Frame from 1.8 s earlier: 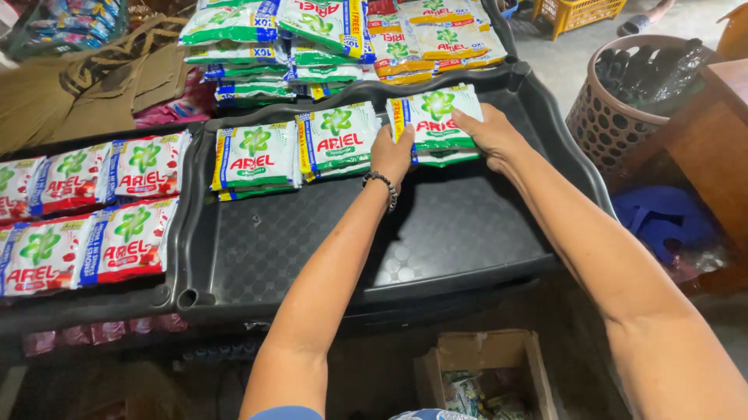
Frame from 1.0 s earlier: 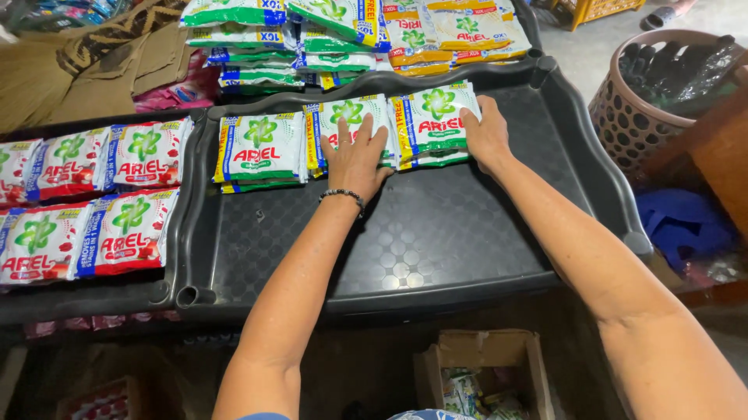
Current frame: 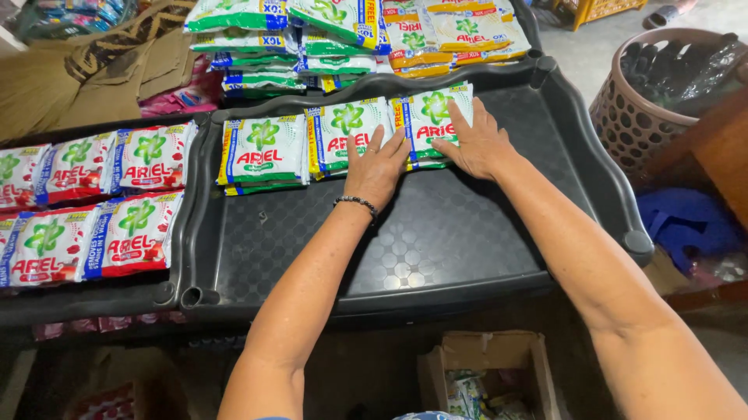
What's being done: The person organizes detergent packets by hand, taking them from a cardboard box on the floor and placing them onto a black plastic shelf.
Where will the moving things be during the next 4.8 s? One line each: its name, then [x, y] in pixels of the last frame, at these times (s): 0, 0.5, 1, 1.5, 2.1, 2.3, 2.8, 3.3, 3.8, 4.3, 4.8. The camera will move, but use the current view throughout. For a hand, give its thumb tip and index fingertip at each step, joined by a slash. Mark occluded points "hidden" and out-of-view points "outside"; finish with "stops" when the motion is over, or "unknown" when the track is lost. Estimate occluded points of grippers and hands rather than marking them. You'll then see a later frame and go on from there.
left hand: [403, 168]/[409, 142] [378, 181]/[379, 142] [366, 177]/[379, 153] [364, 173]/[377, 151] [362, 176]/[374, 148] [368, 184]/[370, 145] [340, 205]/[334, 171] [303, 182]/[284, 143] [324, 184]/[313, 146] [332, 197]/[323, 168] outside
right hand: [434, 138]/[454, 103] [424, 172]/[411, 129] [426, 166]/[416, 129] [427, 166]/[418, 128] [425, 167]/[416, 127] [432, 170]/[417, 129] [447, 128]/[471, 95] [436, 131]/[465, 98] [428, 131]/[458, 100] [448, 163]/[446, 137] outside

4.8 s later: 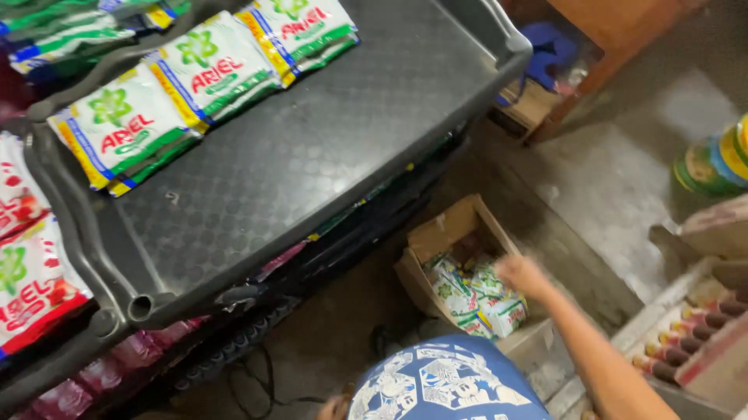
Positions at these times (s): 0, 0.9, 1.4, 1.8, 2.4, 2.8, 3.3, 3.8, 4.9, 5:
green and white Ariel sachet bundle: [505, 315] [505, 315] [505, 315] [505, 315] [505, 315] [505, 315] [505, 315] [505, 315] [536, 163] [536, 154]
left hand: [356, 396]/[356, 385] [365, 386]/[356, 378] [373, 409]/[369, 410] [367, 385]/[360, 383] [343, 372]/[338, 370] [364, 356]/[360, 353] [416, 342]/[407, 330] [451, 355]/[442, 337] [470, 326]/[460, 322] [472, 323]/[462, 319]
right hand: [498, 270]/[499, 273] [497, 347]/[495, 346] [534, 363]/[534, 369] [524, 362]/[520, 362] [506, 398]/[504, 398] [508, 399]/[504, 396] [535, 320]/[539, 331] [516, 275]/[521, 271] [519, 185]/[542, 160] [514, 181]/[536, 154]

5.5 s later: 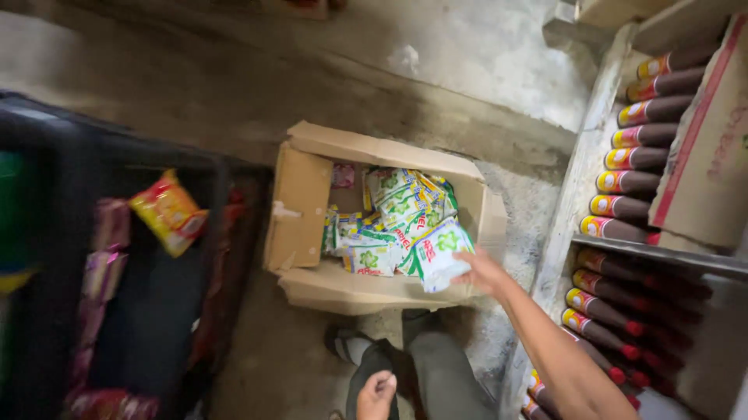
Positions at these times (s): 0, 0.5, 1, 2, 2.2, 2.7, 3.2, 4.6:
green and white Ariel sachet bundle: [442, 253] [387, 327] [364, 348] [274, 339] [257, 325] [236, 333] [235, 342] [181, 327]
left hand: [394, 379]/[391, 375] [339, 339]/[375, 314] [332, 355]/[338, 326] [208, 341]/[240, 324] [230, 378]/[234, 322] [217, 382]/[209, 336] [218, 349]/[218, 327] [155, 356]/[156, 332]
right hand: [455, 255]/[451, 249] [416, 355]/[407, 319] [403, 335]/[390, 314] [303, 274]/[293, 289] [287, 262]/[273, 271] [251, 284]/[252, 280] [213, 282]/[218, 281] [241, 296]/[255, 250]

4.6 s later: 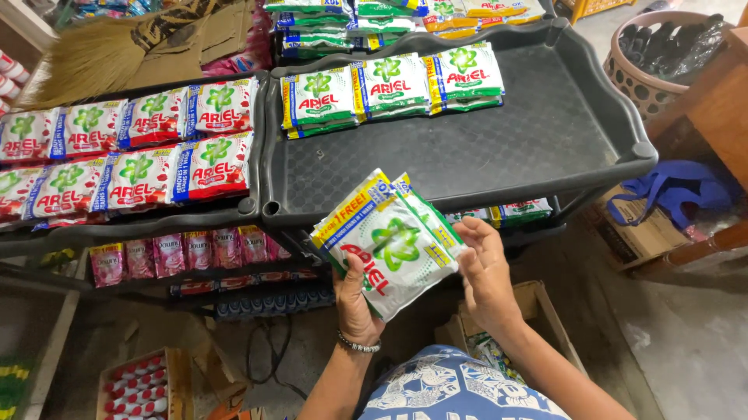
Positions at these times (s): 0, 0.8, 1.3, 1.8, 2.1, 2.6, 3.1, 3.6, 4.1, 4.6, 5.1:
green and white Ariel sachet bundle: [389, 245] [429, 237] [426, 244] [418, 251] [420, 252] [419, 265] [418, 273] [432, 277] [436, 280] [444, 274] [439, 272]
left hand: [352, 256]/[352, 239] [353, 237]/[377, 234] [404, 257]/[379, 232] [382, 254]/[373, 239] [384, 254]/[376, 236] [376, 251]/[375, 245] [373, 258]/[373, 253] [368, 250]/[389, 253] [388, 249]/[394, 257] [365, 249]/[379, 240] [394, 280]/[397, 283]
right hand: [466, 248]/[465, 220] [467, 206]/[460, 203] [456, 198]/[452, 203] [440, 243]/[441, 205] [445, 246]/[448, 206] [452, 257]/[443, 228] [458, 271]/[439, 232] [460, 263]/[448, 246] [461, 259]/[459, 248] [475, 251]/[470, 242] [470, 256]/[458, 236]

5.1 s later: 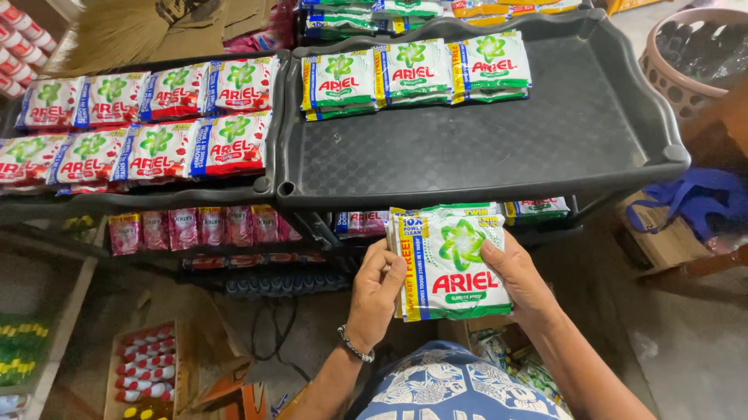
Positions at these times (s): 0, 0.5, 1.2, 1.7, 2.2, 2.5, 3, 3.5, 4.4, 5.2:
green and white Ariel sachet bundle: [450, 262] [447, 259] [431, 261] [431, 261] [434, 268] [443, 275] [441, 285] [433, 274] [438, 263] [434, 258]
left hand: [404, 266]/[407, 270] [391, 254]/[393, 270] [385, 250]/[387, 244] [420, 278]/[392, 244] [423, 290]/[391, 248] [433, 287]/[405, 251] [424, 269]/[407, 261] [416, 274]/[401, 248] [432, 285]/[402, 248] [426, 279]/[395, 242]
right hand: [483, 249]/[472, 229] [476, 237]/[474, 231] [439, 282]/[453, 212] [439, 288]/[460, 206] [446, 272]/[464, 205] [454, 247]/[473, 216] [444, 256]/[466, 220] [456, 270]/[466, 211] [450, 260]/[474, 211] [452, 269]/[469, 208]

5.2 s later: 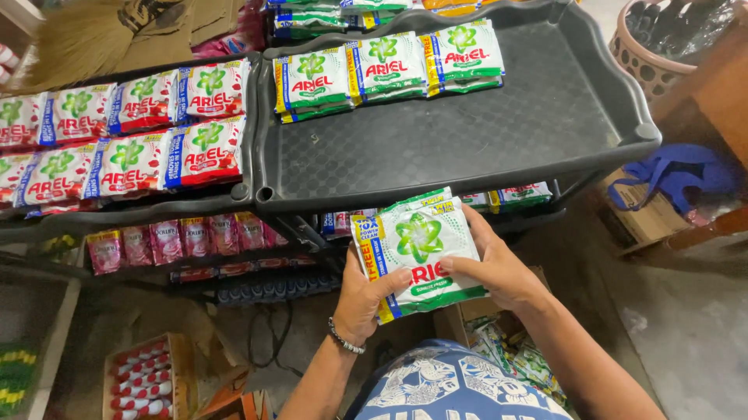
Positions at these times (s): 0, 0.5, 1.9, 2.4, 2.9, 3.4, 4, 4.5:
green and white Ariel sachet bundle: [420, 254] [403, 266] [411, 285] [407, 281] [417, 273] [426, 281] [412, 267] [426, 260]
left hand: [413, 276]/[380, 241] [321, 283]/[381, 252] [351, 276]/[397, 258] [372, 260]/[374, 258] [344, 253]/[403, 259] [407, 277]/[409, 271] [385, 249]/[391, 256] [356, 256]/[341, 230]
right hand: [438, 264]/[452, 200] [429, 282]/[441, 208] [422, 301]/[418, 274] [436, 323]/[441, 320] [432, 266]/[418, 252] [415, 255]/[409, 243] [454, 325]/[418, 248] [440, 240]/[440, 221]

